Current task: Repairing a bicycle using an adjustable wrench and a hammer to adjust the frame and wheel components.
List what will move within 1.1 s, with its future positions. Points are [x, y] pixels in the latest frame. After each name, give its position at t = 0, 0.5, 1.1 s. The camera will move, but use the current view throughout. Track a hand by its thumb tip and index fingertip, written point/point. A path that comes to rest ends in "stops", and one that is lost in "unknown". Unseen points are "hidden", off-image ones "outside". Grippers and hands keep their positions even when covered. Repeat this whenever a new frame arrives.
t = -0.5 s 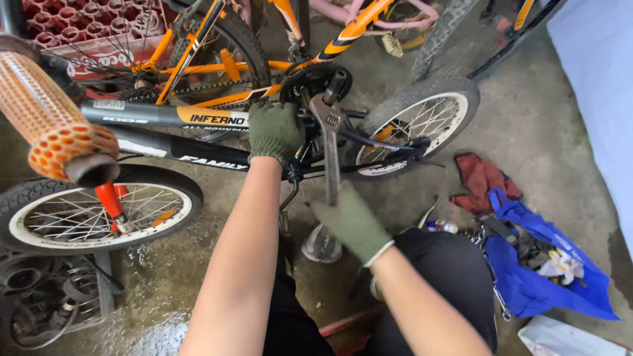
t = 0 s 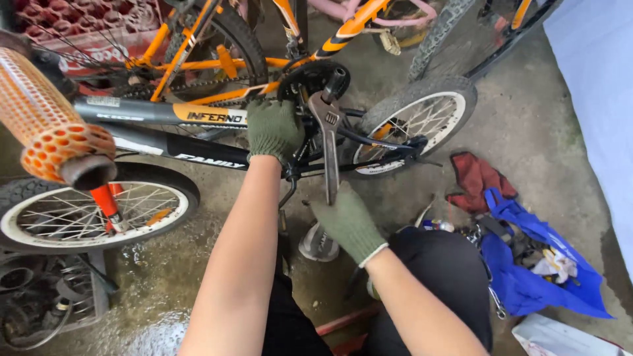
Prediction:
right hand: [314, 204]/[326, 202] [330, 205]/[336, 173] [326, 211]/[332, 202]

